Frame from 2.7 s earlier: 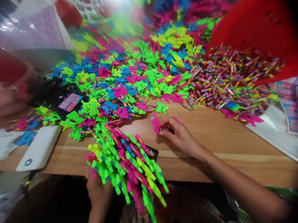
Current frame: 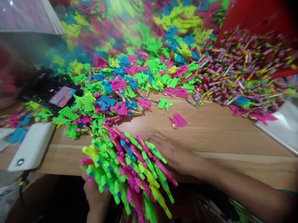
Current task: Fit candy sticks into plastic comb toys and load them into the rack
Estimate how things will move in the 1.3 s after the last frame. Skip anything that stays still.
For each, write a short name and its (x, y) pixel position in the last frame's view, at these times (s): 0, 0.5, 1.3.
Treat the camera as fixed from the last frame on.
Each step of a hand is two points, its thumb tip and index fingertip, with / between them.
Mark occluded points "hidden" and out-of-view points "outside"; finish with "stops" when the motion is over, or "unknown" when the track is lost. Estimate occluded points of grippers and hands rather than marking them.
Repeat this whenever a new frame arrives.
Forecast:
stacked bunch of colorful comb toys: (125, 172) (128, 167) (124, 169)
green comb toy: (164, 104) (162, 111) (158, 124)
left hand: (102, 172)/(97, 182) (106, 171)/(107, 170) (105, 172)/(102, 179)
right hand: (153, 156)/(148, 156) (152, 99)/(149, 98) (167, 125)/(165, 125)

